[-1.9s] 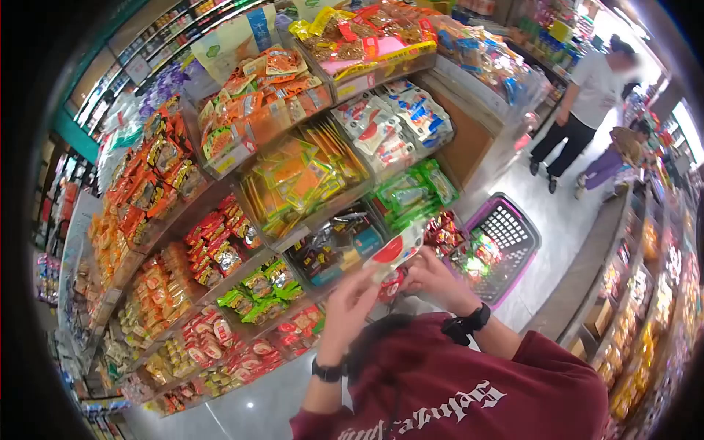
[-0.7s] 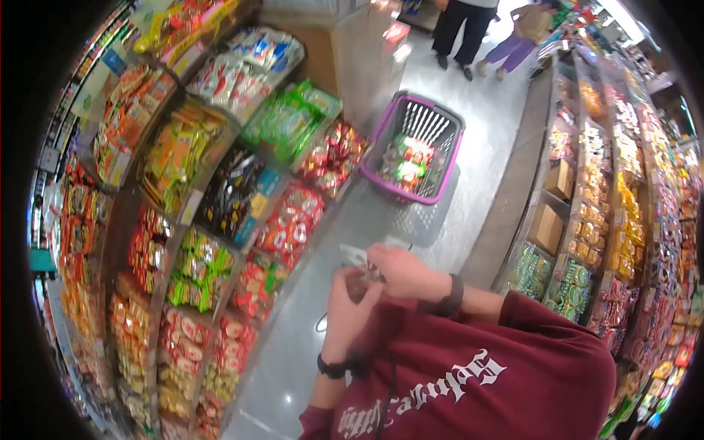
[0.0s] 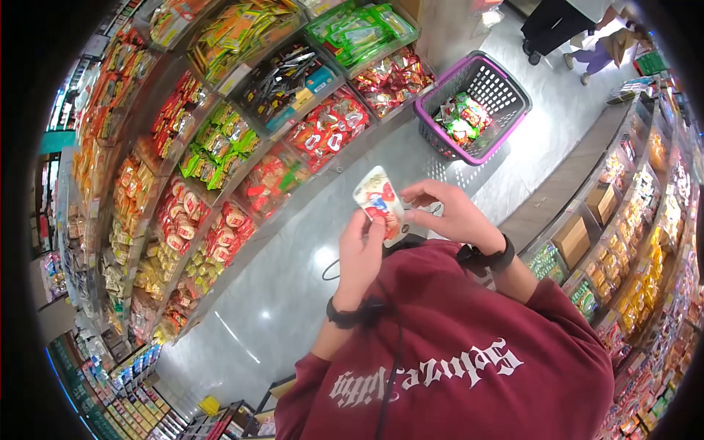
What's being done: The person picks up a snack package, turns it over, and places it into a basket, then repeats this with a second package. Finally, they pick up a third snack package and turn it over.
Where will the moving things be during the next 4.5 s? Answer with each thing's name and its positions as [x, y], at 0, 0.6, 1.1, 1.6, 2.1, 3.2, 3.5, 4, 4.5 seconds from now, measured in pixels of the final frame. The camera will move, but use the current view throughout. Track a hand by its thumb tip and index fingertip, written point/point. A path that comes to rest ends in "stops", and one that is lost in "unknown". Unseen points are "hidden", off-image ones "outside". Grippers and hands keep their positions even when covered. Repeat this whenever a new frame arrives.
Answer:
white snack packet with red and blue print: [380, 203] [299, 289] [257, 263] [230, 182] [226, 201] [353, 264] [437, 255] [448, 216] [406, 121]
left hand: [379, 217]/[384, 211] [291, 299]/[297, 295] [239, 266]/[239, 260] [214, 190]/[212, 186] [209, 203]/[209, 198] [351, 260]/[347, 243] [440, 259]/[436, 242] [436, 198]/[439, 191] [390, 105]/[391, 104]
right hand: [411, 215]/[406, 195] [302, 289]/[299, 274] [273, 253]/[272, 244] [247, 175]/[250, 172] [242, 202]/[249, 199] [352, 278]/[347, 262] [437, 269]/[433, 253] [463, 227]/[457, 223] [422, 134]/[423, 137]

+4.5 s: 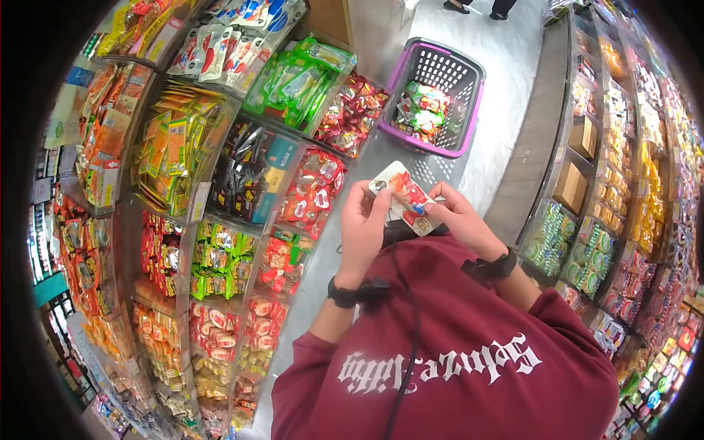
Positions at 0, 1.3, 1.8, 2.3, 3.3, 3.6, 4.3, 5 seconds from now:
left hand: [386, 192]/[384, 187] [423, 118]/[423, 119] [339, 301]/[350, 305] [358, 320]/[363, 325] [330, 313]/[338, 316] [290, 240]/[297, 255] [337, 139]/[334, 150] [351, 124]/[331, 106]
right hand: [426, 205]/[426, 204] [485, 89]/[482, 92] [499, 156]/[496, 163] [489, 175]/[491, 184] [415, 124]/[417, 121] [383, 108]/[389, 108] [335, 114]/[335, 116] [352, 106]/[352, 110]

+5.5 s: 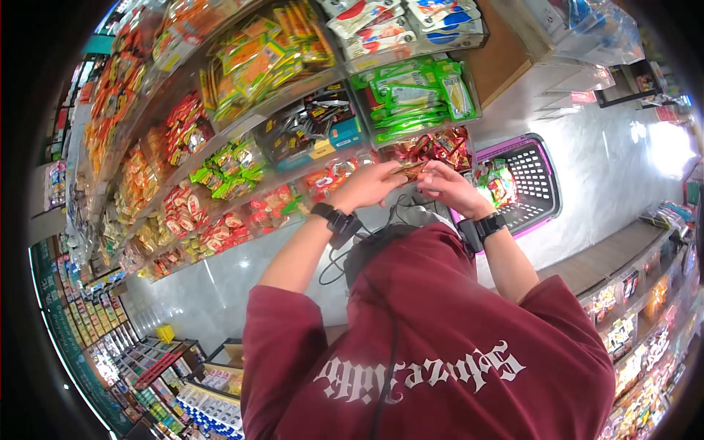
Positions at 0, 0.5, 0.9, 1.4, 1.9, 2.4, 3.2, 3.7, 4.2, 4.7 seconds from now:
dark red snack pouch with yellow label: [410, 172] [298, 306] [276, 309] [284, 268] [389, 196] [313, 233] [305, 307] [379, 347] [449, 384] [419, 394]
left hand: [404, 181]/[402, 177] [298, 316]/[312, 304] [285, 320]/[294, 317] [293, 275]/[311, 273] [341, 189]/[359, 171] [292, 235]/[295, 210] [296, 309]/[304, 295] [370, 341]/[379, 325] [450, 383]/[457, 368] [417, 396]/[426, 383]
right hand: [428, 177]/[423, 170] [314, 333]/[302, 286] [284, 319]/[285, 310] [296, 276]/[291, 263] [389, 188]/[385, 178] [332, 217]/[304, 218] [326, 318]/[302, 304] [403, 357]/[385, 341] [468, 383]/[461, 379] [428, 399]/[431, 386]

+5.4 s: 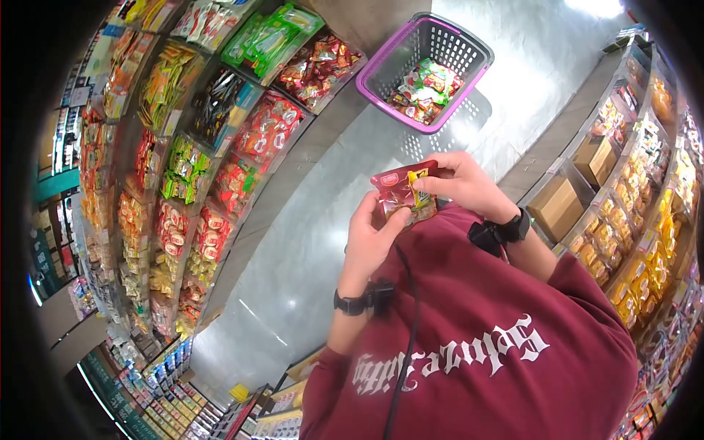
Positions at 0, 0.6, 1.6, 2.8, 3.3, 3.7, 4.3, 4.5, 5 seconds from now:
dark red snack pouch with yellow label: [406, 192] [455, 166] [306, 202] [402, 46] [404, 37] hidden hidden hidden hidden
left hand: [406, 210]/[401, 191] [457, 178]/[451, 161] [304, 230]/[294, 207] [396, 66]/[378, 44] [407, 53]/[408, 49] [344, 97]/[344, 92] [278, 235]/[278, 224] [286, 277]/[286, 268] [295, 303]/[293, 296]
right hand: [418, 187]/[412, 180] [479, 179]/[456, 159] [318, 224]/[325, 206] [430, 48]/[433, 39] [437, 38]/[434, 36] [363, 58]/[363, 57] [322, 205]/[321, 204] [322, 223]/[321, 222] [280, 254]/[283, 250]

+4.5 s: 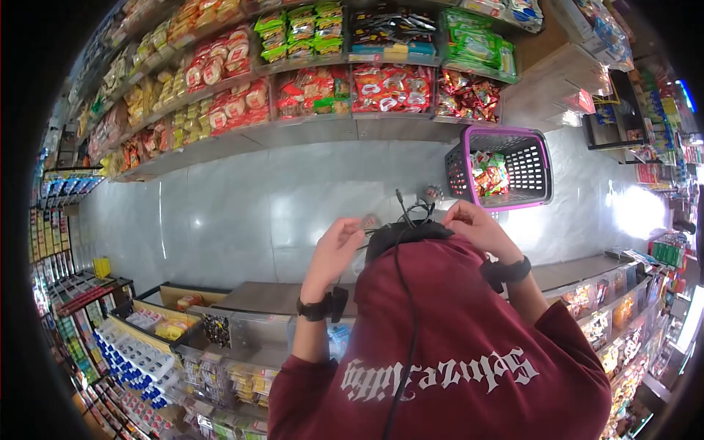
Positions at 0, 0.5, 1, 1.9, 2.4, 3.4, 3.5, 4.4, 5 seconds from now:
bright red snack pouch with white label: hidden hidden hidden hidden [419, 81] [345, 84] [358, 82] [533, 178] [500, 166]
left hand: [360, 234]/[360, 223] [327, 261]/[323, 251] [347, 175]/[342, 168] [402, 99]/[398, 98] [409, 90]/[411, 88] [334, 72]/[350, 60] [349, 76]/[363, 66] [539, 184]/[535, 171] [501, 168]/[497, 156]
right hand: [450, 224]/[447, 222] [390, 212]/[390, 209] [432, 148]/[428, 148] [409, 119]/[405, 117] [424, 85]/[416, 85] [359, 80]/[364, 80] [374, 79]/[380, 81] [542, 182]/[543, 180] [513, 170]/[511, 162]

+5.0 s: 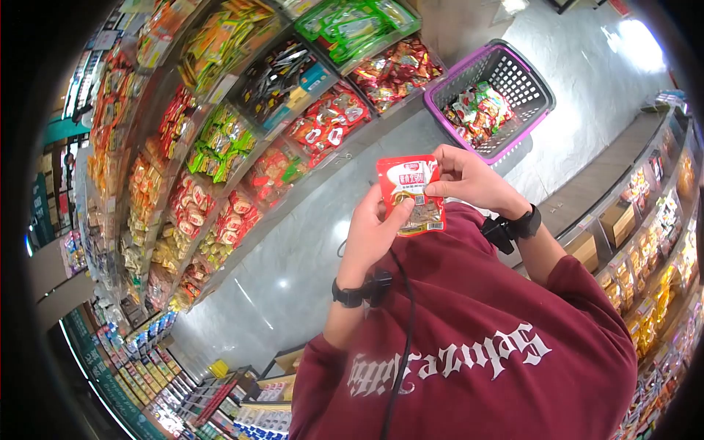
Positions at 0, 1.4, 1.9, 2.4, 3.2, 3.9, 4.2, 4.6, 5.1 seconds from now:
bright red snack pouch with white label: [412, 195] [236, 203] [234, 171] [232, 204] [344, 236] [360, 257] [318, 270] [310, 281] [339, 293]
left hand: [411, 202]/[407, 183] [234, 214]/[239, 205] [227, 183]/[230, 181] [225, 209]/[230, 209] [332, 243]/[322, 245] [344, 271]/[346, 266] [302, 270]/[300, 261] [296, 279]/[293, 276] [325, 285]/[322, 284]
right hand: [429, 191]/[427, 174] [229, 185]/[232, 184] [235, 151]/[241, 151] [232, 190]/[238, 186] [364, 237]/[371, 214] [354, 267]/[351, 244] [315, 279]/[312, 263] [311, 288]/[315, 272] [353, 303]/[351, 284]

